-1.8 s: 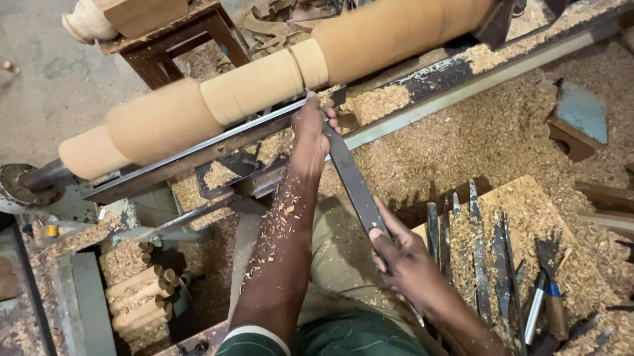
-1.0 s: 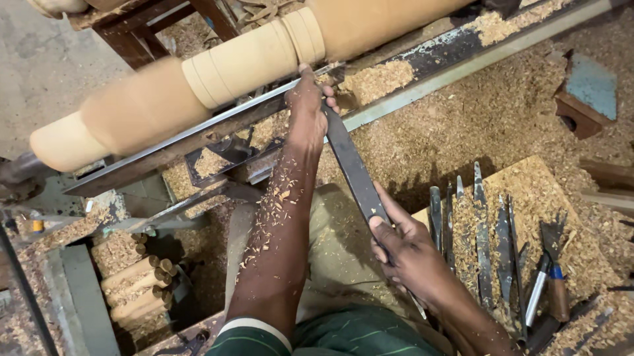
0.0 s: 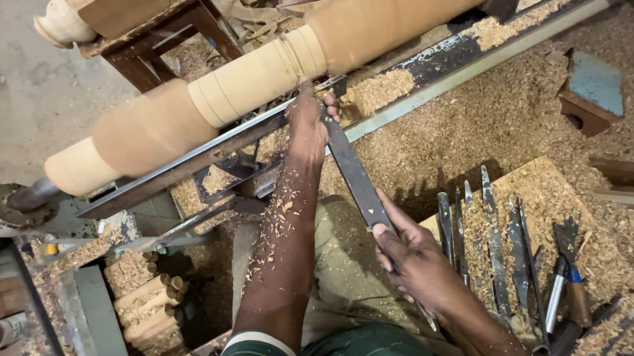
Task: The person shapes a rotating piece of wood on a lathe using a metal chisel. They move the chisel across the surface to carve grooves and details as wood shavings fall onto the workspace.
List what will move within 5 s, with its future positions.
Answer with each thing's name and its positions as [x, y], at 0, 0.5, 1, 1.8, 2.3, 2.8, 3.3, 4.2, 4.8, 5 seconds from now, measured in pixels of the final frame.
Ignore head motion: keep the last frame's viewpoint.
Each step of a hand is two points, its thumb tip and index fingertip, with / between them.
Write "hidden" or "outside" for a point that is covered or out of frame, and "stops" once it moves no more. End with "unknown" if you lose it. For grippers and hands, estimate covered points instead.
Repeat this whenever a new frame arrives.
flat steel chisel with pointed tang: [367, 200] [423, 185] [473, 217] [563, 263] outside outside outside outside stops
flat steel chisel with square end: [474, 242] [474, 242] [474, 242] [474, 242] [474, 242] hidden hidden outside outside outside
left hand: [305, 76]/[314, 81] [330, 67]/[339, 73] [349, 88]/[362, 94] [392, 96]/[399, 103] [425, 144]/[451, 153] outside [524, 258]/[522, 263] [571, 292]/[541, 280] outside [626, 173]/outside
right hand: [375, 234]/[378, 191] [414, 221]/[414, 175] [447, 247]/[441, 201] [500, 278]/[490, 224] [558, 353]/[537, 290] outside outside [601, 240]/[618, 240] outside outside

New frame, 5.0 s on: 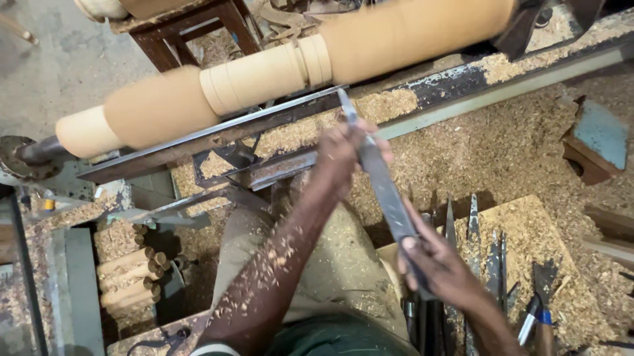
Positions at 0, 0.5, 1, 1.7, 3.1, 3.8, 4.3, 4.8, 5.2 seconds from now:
flat steel chisel with square end: [384, 193] [360, 173] [352, 175] [370, 170] [343, 184] [365, 175] [364, 173] [338, 184] [349, 181]
left hand: [357, 122]/[374, 131] [321, 81]/[341, 92] [320, 79]/[341, 95] [321, 80]/[339, 87] [324, 85]/[337, 101] [323, 82]/[340, 93] [321, 82]/[337, 90] [326, 87]/[334, 92] [325, 87]/[337, 97]
right hand: [404, 243]/[405, 193] [363, 191]/[371, 156] [353, 196]/[364, 160] [373, 185]/[374, 148] [335, 207]/[351, 169] [363, 194]/[370, 157] [362, 193]/[368, 156] [321, 204]/[340, 158] [336, 199]/[353, 161]

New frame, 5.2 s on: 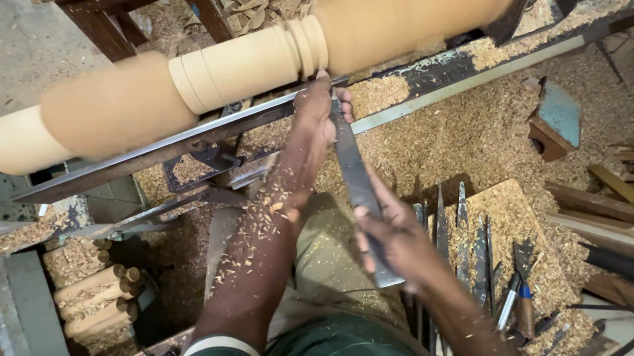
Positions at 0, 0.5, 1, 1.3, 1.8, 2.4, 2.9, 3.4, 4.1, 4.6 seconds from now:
flat steel chisel with square end: [357, 184] [379, 173] [350, 185] [381, 174] [401, 163] [355, 180] [389, 169] [375, 176] [376, 172] [410, 159]
left hand: [323, 72]/[336, 84] [312, 70]/[337, 81] [319, 68]/[336, 86] [316, 74]/[341, 83] [312, 77]/[335, 90] [321, 69]/[337, 87] [318, 71]/[340, 83] [321, 76]/[349, 90] [321, 71]/[349, 88] [319, 78]/[340, 88]
right hand: [356, 214]/[368, 165] [393, 196]/[388, 153] [353, 218]/[365, 173] [396, 200]/[390, 157] [422, 184]/[402, 140] [360, 213]/[370, 168] [405, 193]/[394, 151] [392, 213]/[393, 168] [393, 205]/[390, 165] [436, 182]/[419, 145]

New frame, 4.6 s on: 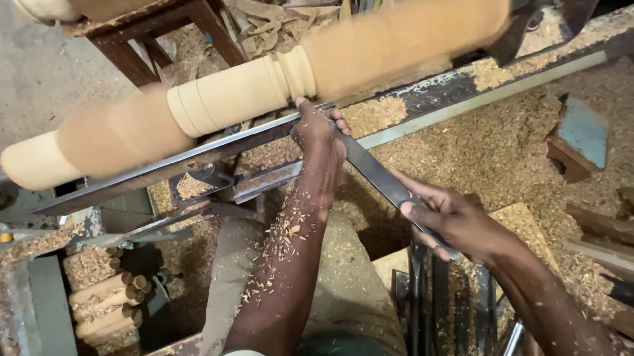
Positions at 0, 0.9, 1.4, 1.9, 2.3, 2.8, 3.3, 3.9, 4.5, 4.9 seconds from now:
flat steel chisel with square end: [384, 184] [344, 201] [360, 197] [319, 214] [345, 203] [348, 208] [322, 213] [320, 215] [360, 197] [358, 197]
right hand: [404, 210]/[393, 170] [351, 242]/[357, 193] [368, 229]/[368, 183] [310, 261]/[329, 210] [343, 241]/[355, 194] [352, 247]/[362, 202] [305, 258]/[330, 210] [301, 258]/[327, 210] [370, 233]/[367, 185] [368, 233]/[369, 188]

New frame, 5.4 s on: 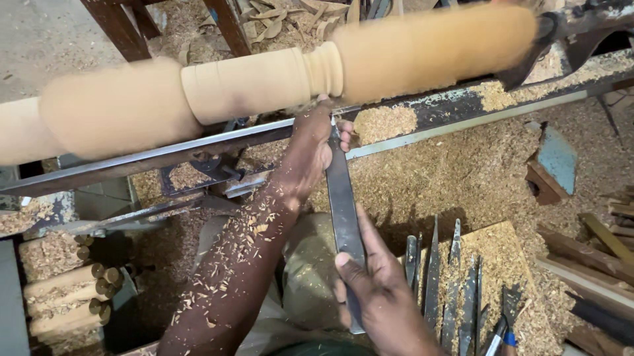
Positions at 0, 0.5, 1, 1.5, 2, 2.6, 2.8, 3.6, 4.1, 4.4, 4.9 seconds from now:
flat steel chisel with square end: [343, 212] [341, 211] [390, 184] [415, 152] [408, 145] [407, 144] [409, 143] [411, 147] [407, 143] [409, 144] [413, 158]
left hand: [331, 98]/[340, 99] [325, 96]/[337, 111] [331, 97]/[353, 109] [337, 91]/[350, 111] [333, 92]/[343, 113] [331, 94]/[343, 110] [328, 94]/[339, 112] [333, 93]/[343, 114] [328, 95]/[341, 113] [333, 96]/[346, 113] [338, 98]/[347, 118]
right hand: [337, 262]/[358, 206] [332, 258]/[354, 209] [415, 236]/[412, 188] [452, 192]/[442, 165] [448, 182]/[440, 157] [452, 182]/[442, 160] [451, 175]/[436, 152] [451, 184]/[442, 160] [450, 179]/[437, 158] [451, 180]/[441, 156] [448, 205]/[438, 170]

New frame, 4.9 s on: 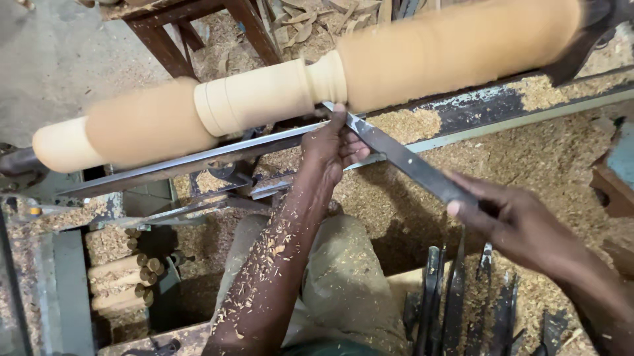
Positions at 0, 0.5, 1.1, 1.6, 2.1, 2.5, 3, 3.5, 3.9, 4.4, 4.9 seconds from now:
flat steel chisel with square end: [416, 168] [369, 213] [344, 218] [359, 217] [320, 227] [319, 227] [314, 223] [312, 223] [314, 218] [338, 221] [335, 223]
left hand: [340, 106]/[350, 126] [321, 107]/[352, 127] [329, 105]/[352, 132] [326, 106]/[350, 124] [329, 112]/[342, 137] [333, 110]/[346, 131] [330, 111]/[341, 132] [331, 113]/[341, 133] [334, 108]/[343, 136] [331, 108]/[346, 130] [340, 112]/[351, 131]
right hand: [449, 221]/[444, 181] [369, 260]/[381, 206] [321, 274]/[351, 217] [343, 269]/[366, 213] [291, 280]/[331, 232] [287, 274]/[331, 228] [281, 271]/[324, 225] [279, 268]/[323, 222] [278, 264]/[321, 219] [312, 273]/[350, 223] [309, 277]/[350, 227]

